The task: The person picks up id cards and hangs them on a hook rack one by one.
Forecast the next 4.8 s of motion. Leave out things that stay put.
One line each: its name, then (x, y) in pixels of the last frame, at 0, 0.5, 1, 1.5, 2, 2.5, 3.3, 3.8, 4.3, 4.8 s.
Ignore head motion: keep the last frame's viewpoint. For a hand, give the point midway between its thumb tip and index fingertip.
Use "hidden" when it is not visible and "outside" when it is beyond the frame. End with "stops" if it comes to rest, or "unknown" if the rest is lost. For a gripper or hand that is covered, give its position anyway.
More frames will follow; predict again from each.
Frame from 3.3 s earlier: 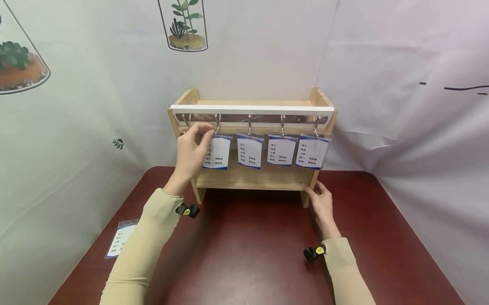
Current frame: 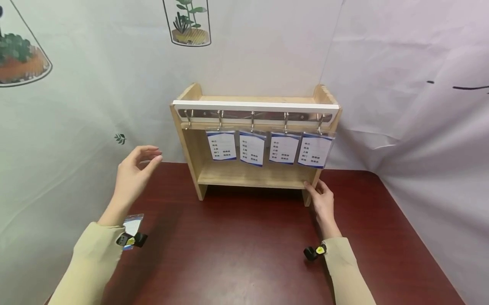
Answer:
left hand: (153, 153) (124, 171) (121, 187) (112, 203) (110, 211) (111, 216) (117, 222) stops

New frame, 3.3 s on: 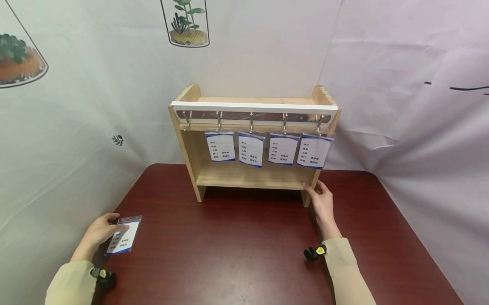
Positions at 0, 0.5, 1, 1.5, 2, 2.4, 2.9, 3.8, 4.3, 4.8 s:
blue and white ID card in clear sleeve: (124, 236) (124, 235) (123, 236) (125, 235) (125, 234) (126, 228) (130, 220) (156, 208) (159, 205) (168, 194)
left hand: (114, 224) (115, 225) (114, 225) (114, 224) (112, 221) (112, 214) (117, 204) (145, 191) (148, 189) (155, 178)

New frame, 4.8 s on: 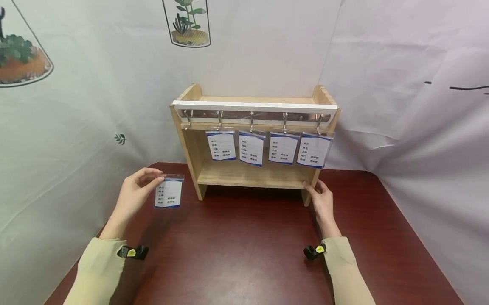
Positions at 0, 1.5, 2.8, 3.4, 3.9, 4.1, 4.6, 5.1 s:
blue and white ID card in clear sleeve: (169, 191) (173, 168) (189, 151) stops
left hand: (156, 177) (157, 152) (172, 130) (174, 127) stops

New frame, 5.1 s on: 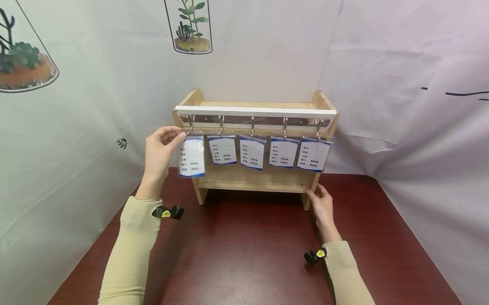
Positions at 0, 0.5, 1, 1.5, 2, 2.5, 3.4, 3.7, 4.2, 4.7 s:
left hand: (178, 131) (180, 130) (180, 130) (179, 131) (179, 131) (180, 133) (188, 157) (190, 166) (189, 174) (187, 175)

